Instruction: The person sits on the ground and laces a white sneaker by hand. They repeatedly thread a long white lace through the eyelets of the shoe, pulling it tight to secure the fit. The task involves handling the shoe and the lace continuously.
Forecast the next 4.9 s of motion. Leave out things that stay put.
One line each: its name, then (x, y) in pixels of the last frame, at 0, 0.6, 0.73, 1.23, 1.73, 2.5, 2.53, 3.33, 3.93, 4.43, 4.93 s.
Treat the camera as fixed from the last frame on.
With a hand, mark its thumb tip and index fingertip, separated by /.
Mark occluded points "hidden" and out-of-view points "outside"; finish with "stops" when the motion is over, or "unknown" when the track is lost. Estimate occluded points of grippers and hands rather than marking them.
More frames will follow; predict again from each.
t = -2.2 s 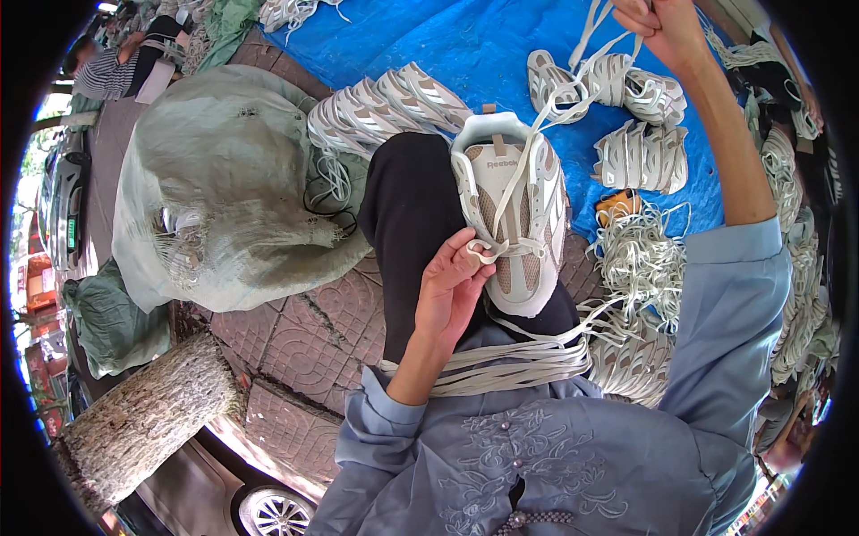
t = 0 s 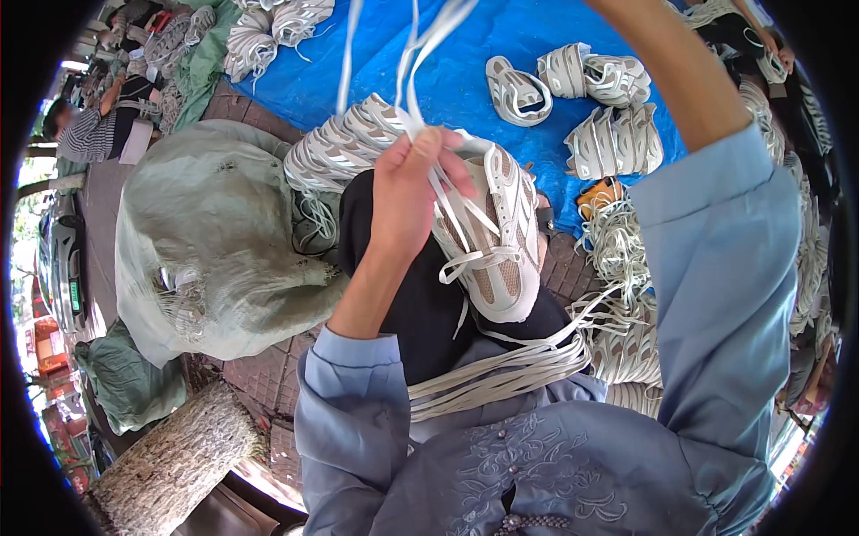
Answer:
long white shoelace: (450, 194) (454, 218) (455, 217) (459, 215) (457, 217) (461, 217) (461, 217) (463, 210) (472, 223) (469, 193) (449, 163)
left hand: (433, 136)/(459, 146) (411, 135)/(435, 141) (411, 134)/(435, 141) (408, 129)/(432, 138) (412, 130)/(434, 141) (416, 130)/(437, 140) (417, 129)/(438, 140) (437, 122)/(456, 136) (535, 329)/(530, 289) (513, 315)/(520, 292) (437, 223)/(443, 206)
right hand: outside (509, 254)/(511, 249) (517, 251)/(518, 245) (525, 256)/(523, 247) (523, 252)/(524, 238) (519, 253)/(508, 242) (520, 253)/(508, 240) (497, 208)/(487, 183) (441, 160)/(439, 174) (426, 91)/(421, 107) (381, 77)/(383, 91)

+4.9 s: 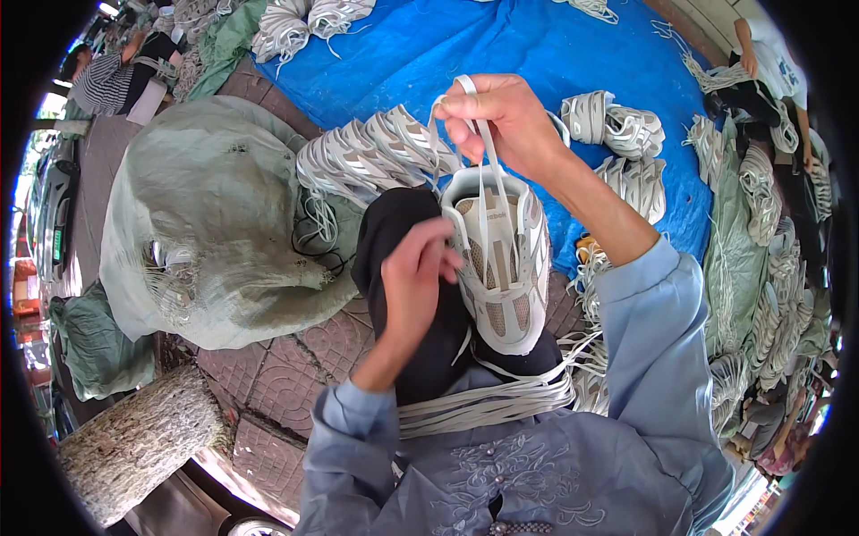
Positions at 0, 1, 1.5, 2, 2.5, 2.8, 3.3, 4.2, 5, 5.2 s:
long white shoelace: (491, 201) (463, 169) (499, 280) (518, 313) (492, 276) (478, 286) (473, 288) (476, 297) stops
left hand: (459, 253)/(468, 237) (369, 127)/(384, 127) (108, 262)/(114, 257) (81, 354)/(87, 346) (423, 263)/(431, 247) (456, 281)/(457, 278) (458, 288)/(459, 287) (466, 295)/(466, 290) (461, 281)/(456, 278) (471, 276)/(470, 275)
right hand: (445, 102)/(440, 115) (516, 194)/(517, 201) (770, 152)/(759, 140) (811, 241)/(812, 241) (525, 250)/(516, 241) (494, 280)/(488, 271) (482, 282)/(482, 275) (485, 296)/(487, 297) (495, 301)/(496, 294) (493, 301)/(494, 296)

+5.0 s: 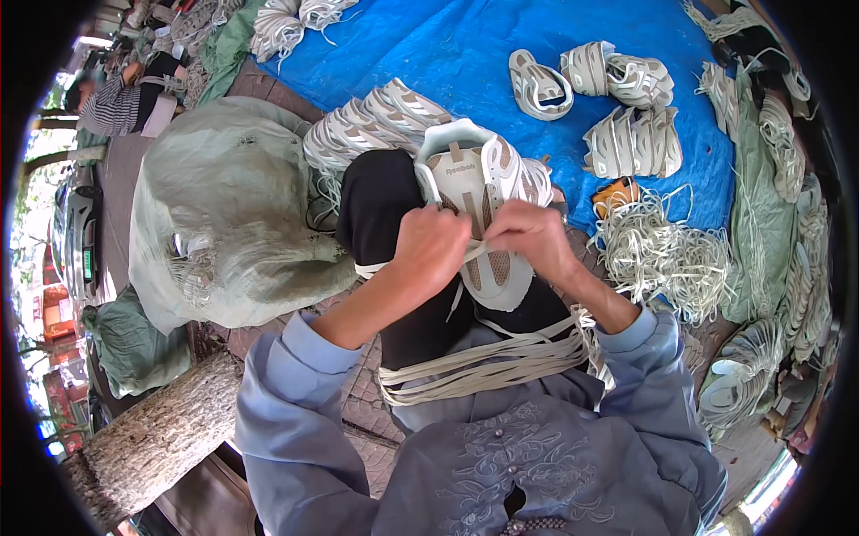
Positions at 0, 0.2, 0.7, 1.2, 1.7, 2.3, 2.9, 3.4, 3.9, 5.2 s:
long white shoelace: (476, 248) (476, 248) (497, 238) (497, 236) (492, 233) (444, 204) (417, 214) (416, 202) (423, 222) (480, 221)
left hand: (455, 234)/(451, 232) (463, 226)/(462, 225) (484, 213)/(483, 216) (492, 212)/(497, 216) (464, 194)/(465, 191) (377, 59)/(383, 44) (367, 95)/(378, 95) (348, 93)/(359, 95) (360, 72)/(371, 76) (464, 241)/(468, 232)
right hand: (491, 251)/(491, 244) (490, 252)/(490, 246) (515, 225)/(517, 221) (512, 224)/(513, 219) (508, 229)/(499, 192) (474, 200)/(464, 165) (435, 227)/(440, 221) (446, 223)/(442, 203) (439, 249)/(445, 243) (501, 212)/(496, 206)

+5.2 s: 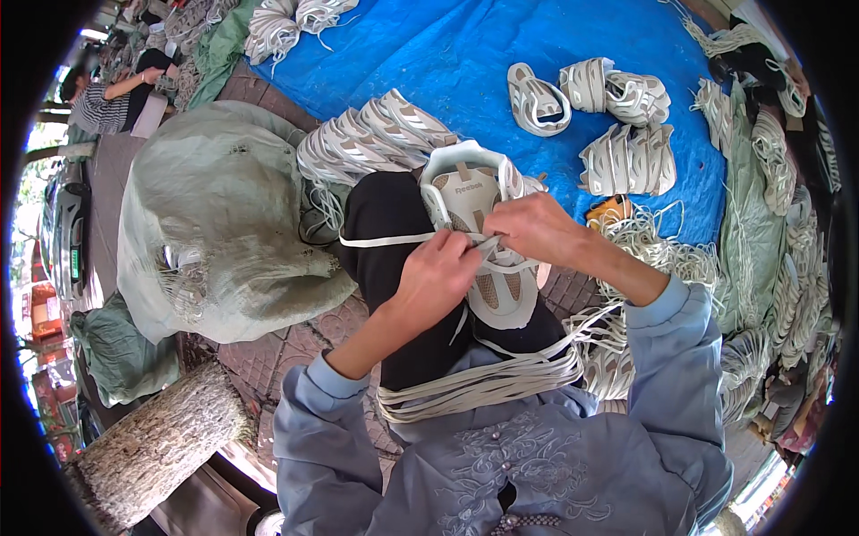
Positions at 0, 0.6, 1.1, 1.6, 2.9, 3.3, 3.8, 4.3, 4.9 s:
long white shoelace: (483, 247) (486, 239) (485, 239) (467, 232) (465, 217) (497, 242) (498, 235) (490, 228) (482, 232)
left hand: (467, 266)/(472, 258) (456, 251)/(461, 233) (453, 245)/(455, 226) (432, 239)/(431, 235) (362, 216)/(358, 204) (482, 237)/(484, 227) (485, 238)/(476, 239) (472, 232)/(474, 215) (456, 226)/(454, 222)
right hand: (503, 237)/(499, 232) (528, 207)/(520, 198) (516, 232)/(508, 224) (453, 179)/(448, 167) (515, 228)/(519, 223) (522, 240)/(523, 234) (516, 187)/(512, 178) (517, 265)/(518, 254) (513, 249)/(517, 241)

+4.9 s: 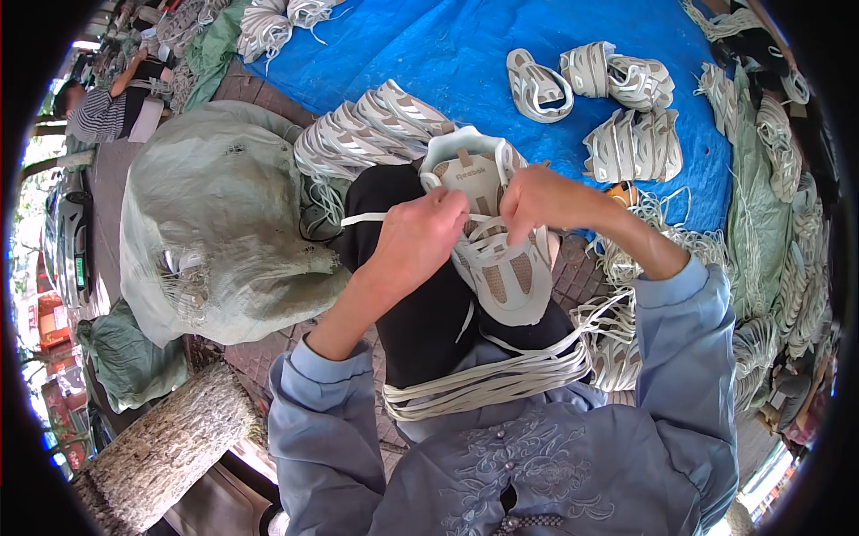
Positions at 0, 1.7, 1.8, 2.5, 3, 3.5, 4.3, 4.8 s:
long white shoelace: (485, 225) (482, 228) (481, 227) (485, 228) (484, 236) (488, 233) (481, 251) (497, 244)
left hand: (457, 219)/(454, 216) (363, 242)/(359, 245) (349, 238)/(345, 241) (516, 314)/(523, 278) (480, 310)/(481, 288) (410, 194)/(429, 194) (139, 299)/(141, 293) (138, 357)/(141, 356)
right hand: (517, 242)/(521, 234) (534, 195)/(535, 194) (536, 192)/(539, 193) (526, 182)/(520, 160) (566, 169)/(555, 159) (590, 156)/(579, 139) (785, 114)/(776, 106) unknown

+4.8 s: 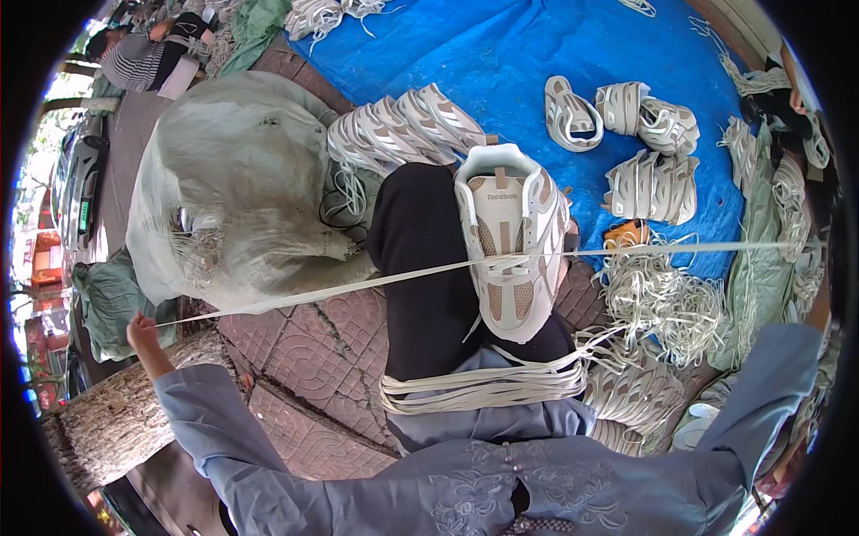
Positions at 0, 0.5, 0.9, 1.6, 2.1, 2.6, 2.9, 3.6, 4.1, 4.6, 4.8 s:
white and beige sneaker upper: (513, 239) (513, 239) (513, 239) (517, 239) (510, 239) (500, 238) (497, 239) (490, 239) (508, 240) stops
long white shoelace: (506, 260) (508, 289) (501, 258) (490, 260) (516, 261) (520, 256) (519, 257) (509, 253) (511, 232) (509, 235) (502, 241)
left hand: (132, 309)/(134, 309) (89, 321)/(90, 326) (227, 233)/(238, 218) (466, 256)/(467, 251) (478, 255)/(473, 250) (493, 242)/(491, 243) (510, 232)/(511, 229) (481, 249)/(479, 256) (238, 173)/(242, 165) (163, 211)/(167, 208) (184, 191)/(179, 190)

